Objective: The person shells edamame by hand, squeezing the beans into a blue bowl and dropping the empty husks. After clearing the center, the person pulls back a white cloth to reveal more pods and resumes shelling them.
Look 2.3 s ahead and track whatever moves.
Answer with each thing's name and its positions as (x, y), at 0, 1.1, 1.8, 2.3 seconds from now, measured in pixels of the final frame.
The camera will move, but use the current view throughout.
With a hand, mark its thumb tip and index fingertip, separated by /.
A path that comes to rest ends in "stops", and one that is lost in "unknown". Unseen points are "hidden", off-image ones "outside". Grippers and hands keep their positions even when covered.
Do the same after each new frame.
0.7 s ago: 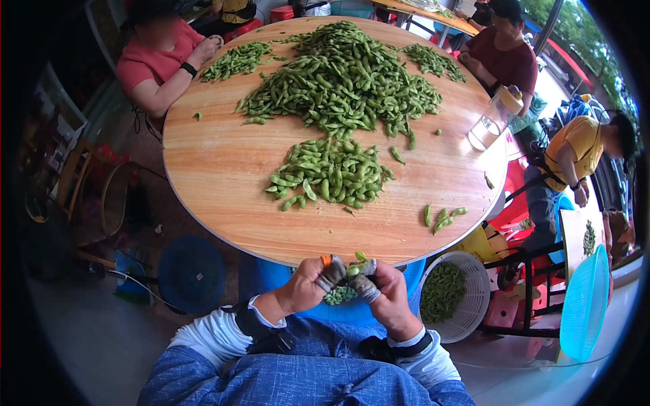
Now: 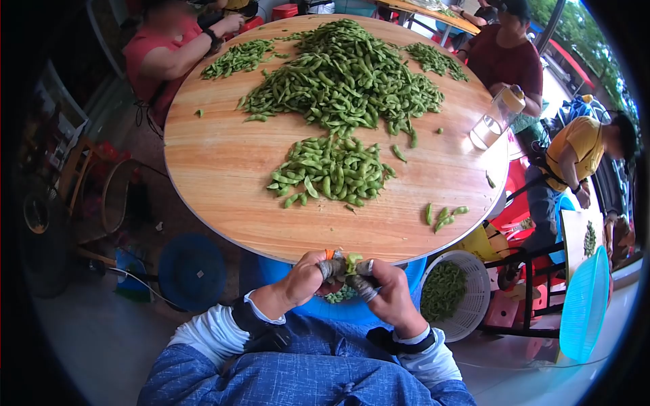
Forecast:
green edamame pod: hidden hidden (355, 255) (356, 276)
left hand: (340, 264)/(352, 268) (327, 193)/(312, 187) (351, 266)/(353, 270) (347, 287)/(350, 283)
right hand: (354, 284)/(353, 271) (436, 267)/(432, 259) (367, 263)/(358, 253) (370, 276)/(359, 273)

